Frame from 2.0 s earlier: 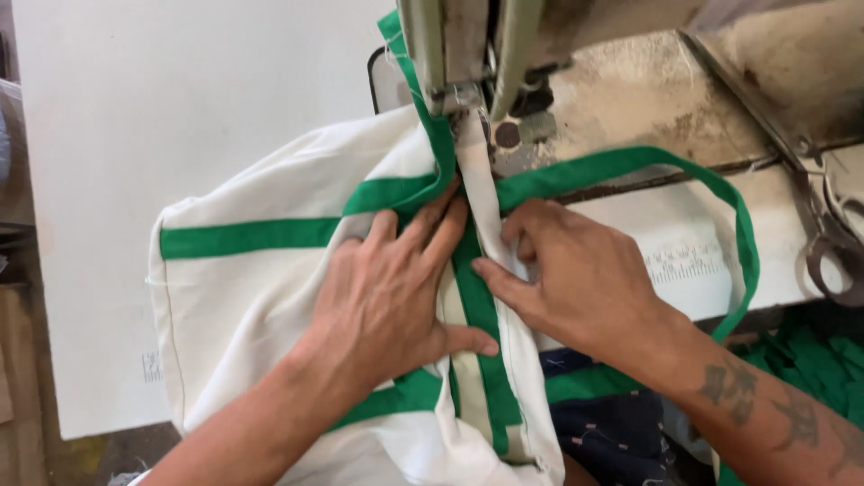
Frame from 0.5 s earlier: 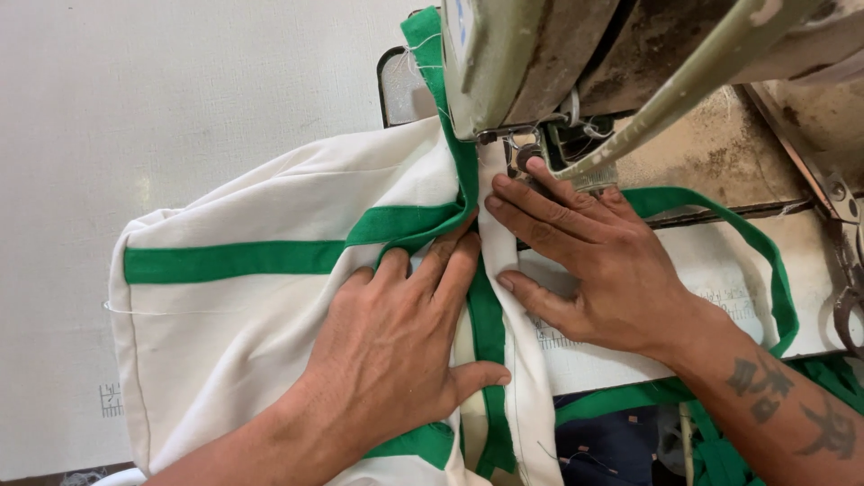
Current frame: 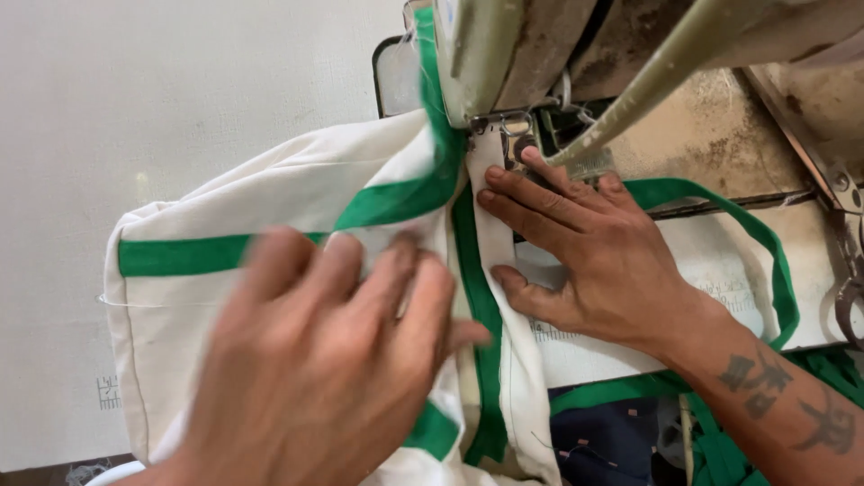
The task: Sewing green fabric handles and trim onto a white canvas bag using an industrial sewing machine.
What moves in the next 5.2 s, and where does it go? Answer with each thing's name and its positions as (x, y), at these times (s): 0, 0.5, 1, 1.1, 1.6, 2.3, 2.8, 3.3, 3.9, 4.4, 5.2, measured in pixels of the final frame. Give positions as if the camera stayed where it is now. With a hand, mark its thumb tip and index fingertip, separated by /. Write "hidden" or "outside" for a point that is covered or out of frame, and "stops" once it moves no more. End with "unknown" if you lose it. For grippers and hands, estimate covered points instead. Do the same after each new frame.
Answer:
white canvas bag with green handles: (337, 311) (341, 318) (343, 335) (345, 333) (342, 330) (345, 322) (333, 319) (333, 317) (331, 317) (331, 318) (324, 299)
left hand: (491, 315)/(410, 288) (474, 305)/(471, 242) (490, 314)/(488, 238) (490, 317)/(488, 239) (479, 305)/(487, 239) (501, 299)/(484, 237) (498, 306)/(480, 237) (498, 305)/(464, 218) (493, 311)/(460, 228) (481, 306)/(452, 220) (472, 278)/(460, 189)
right hand: (497, 268)/(478, 197) (492, 288)/(478, 193) (570, 271)/(554, 184) (581, 258)/(559, 169) (492, 298)/(477, 201) outside (533, 317)/(536, 278) (490, 294)/(473, 212) (489, 293)/(473, 202) (488, 293)/(470, 205) (488, 261)/(464, 177)

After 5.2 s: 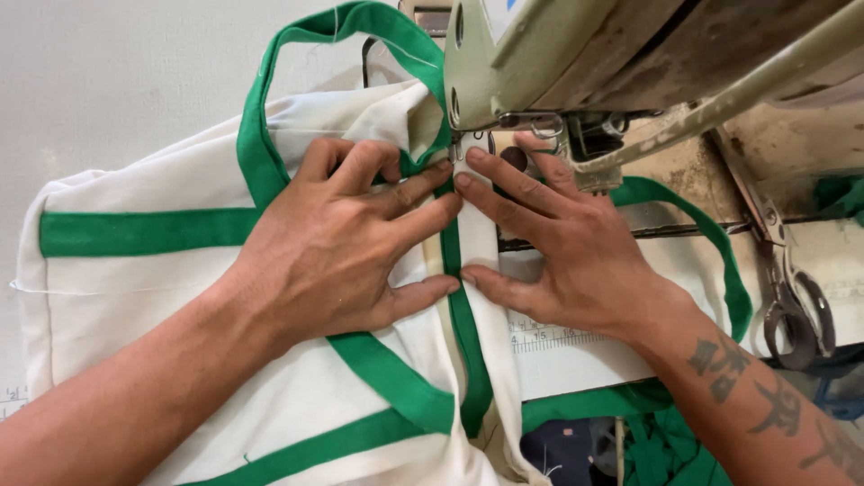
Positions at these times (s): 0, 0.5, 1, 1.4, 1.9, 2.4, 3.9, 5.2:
white canvas bag with green handles: (297, 300) (295, 284) (306, 309) (300, 308) (299, 309) (298, 310) (298, 307) (287, 240)
left hand: (460, 285)/(455, 192) (450, 268)/(447, 181) (454, 287)/(456, 198) (472, 333)/(464, 301) (457, 347)/(460, 320) (479, 336)/(469, 279) (454, 288)/(448, 233) (468, 390)/(462, 261)
right hand: (471, 268)/(459, 180) (808, 194)/(818, 197) (816, 267)/(831, 231) (504, 445)/(533, 467) (502, 453)/(525, 463) (489, 477)/(507, 466) (466, 347)/(461, 230) (461, 265)/(472, 140)

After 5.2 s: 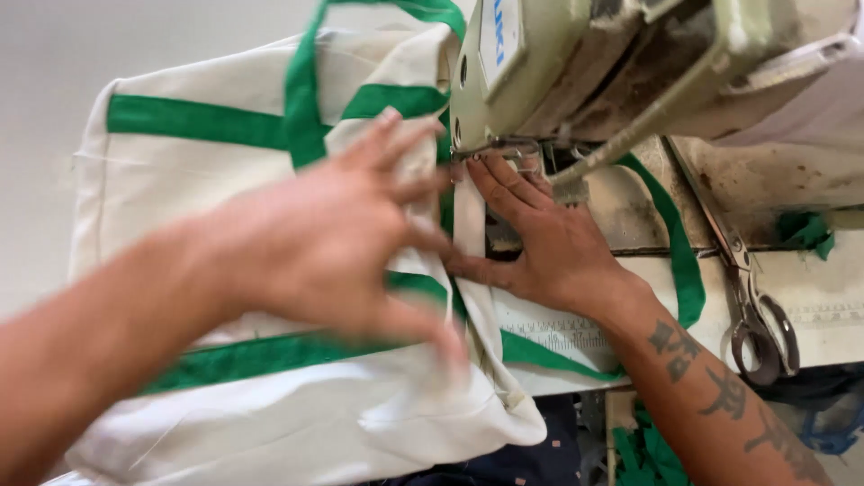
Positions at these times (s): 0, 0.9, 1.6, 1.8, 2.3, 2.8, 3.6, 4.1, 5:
white canvas bag with green handles: (304, 236) (294, 282) (309, 283) (311, 285) (302, 280) (311, 286) (316, 282) (310, 279) (312, 299)
left hand: (456, 361)/(457, 259) (273, 300)/(292, 206) (432, 399)/(463, 381) (443, 390)/(478, 375) (440, 367)/(441, 337) (444, 344)/(467, 336) (441, 380)/(443, 360) (459, 419)/(481, 352) (419, 268)/(365, 274)
right hand: (456, 267)/(471, 159) (454, 426)/(439, 429) (444, 438)/(461, 424) (444, 425)/(474, 443) (472, 427)/(486, 436) (470, 414)/(457, 420) (474, 431)/(498, 469) (475, 416)/(492, 457) (465, 373)/(465, 297)

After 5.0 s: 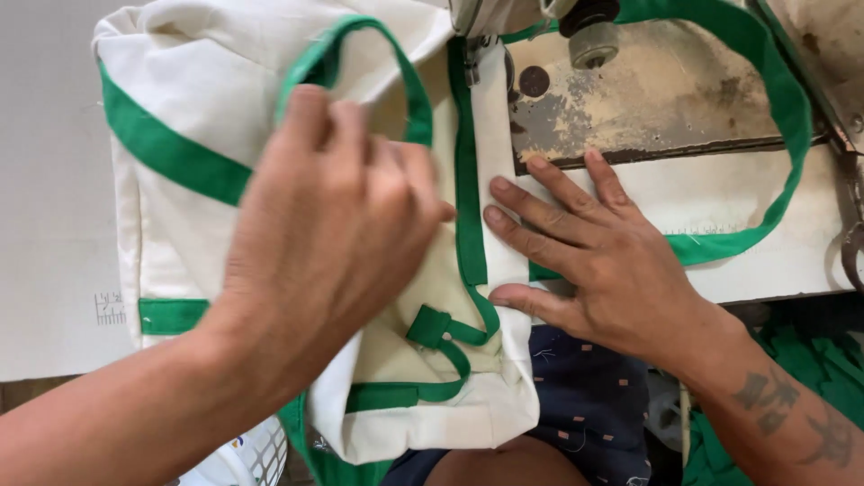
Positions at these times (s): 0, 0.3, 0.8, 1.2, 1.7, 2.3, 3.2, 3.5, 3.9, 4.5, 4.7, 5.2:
white canvas bag with green handles: (317, 223) (318, 220) (315, 226) (315, 219) (307, 218) (302, 215) (282, 133) (280, 136) (291, 150) (312, 182) (306, 167) (304, 170)
left hand: (426, 183)/(366, 191) (458, 307)/(470, 258) (471, 354)/(479, 267) (473, 212)/(430, 156) (480, 252)/(474, 185) (478, 262)/(468, 190) (459, 182)/(450, 115) (457, 176)/(456, 104) (379, 344)/(416, 277) (553, 318)/(530, 269) (435, 300)/(391, 168) (452, 240)/(483, 176)
right hand: (493, 299)/(483, 212) (493, 297)/(482, 206) (489, 290)/(482, 209) (491, 293)/(484, 215) (487, 293)/(490, 193) (489, 290)/(473, 169) (482, 220)/(465, 98) (490, 222)/(473, 100) (473, 210)/(469, 158) (514, 375)/(482, 318) (490, 389)/(476, 340) (462, 384)/(516, 351)

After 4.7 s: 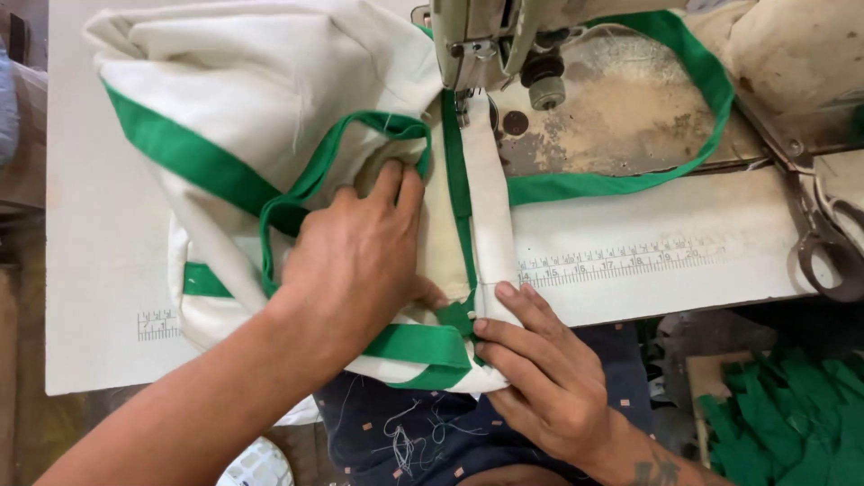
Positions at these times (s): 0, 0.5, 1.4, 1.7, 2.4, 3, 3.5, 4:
left hand: (442, 314)/(402, 196) (456, 257)/(481, 201) (469, 244)/(471, 207) (438, 244)/(470, 211) (440, 237)/(460, 216) (449, 236)/(482, 196) (470, 249)/(470, 200) (471, 255)/(471, 208)
right hand: (493, 384)/(479, 343) (468, 385)/(515, 352) (520, 291)/(559, 270) (524, 256)/(548, 294) (504, 300)/(518, 295) (498, 314)/(515, 297) (488, 263)/(480, 184) (488, 263)/(478, 190)

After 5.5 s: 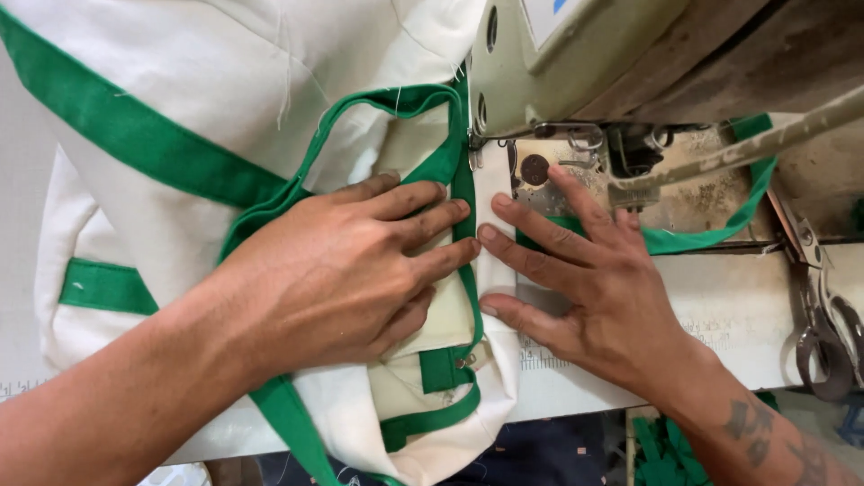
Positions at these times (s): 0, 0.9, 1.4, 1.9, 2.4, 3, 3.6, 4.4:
white canvas bag with green handles: (270, 196) (274, 130) (316, 244) (291, 263) (262, 249) (252, 218) (263, 239) (260, 218)
left hand: (437, 295)/(478, 236) (437, 229)/(480, 172) (428, 423)/(432, 409) (499, 443)/(478, 448) (455, 329)/(490, 257) (452, 295)/(444, 261) (430, 321)/(508, 266) (487, 232)/(467, 172)
right hand: (489, 301)/(482, 235) (493, 240)/(492, 152) (516, 230)/(515, 153) (498, 426)/(451, 373) (532, 430)/(481, 360) (546, 411)/(487, 358) (544, 424)/(485, 371) (496, 321)/(499, 239)

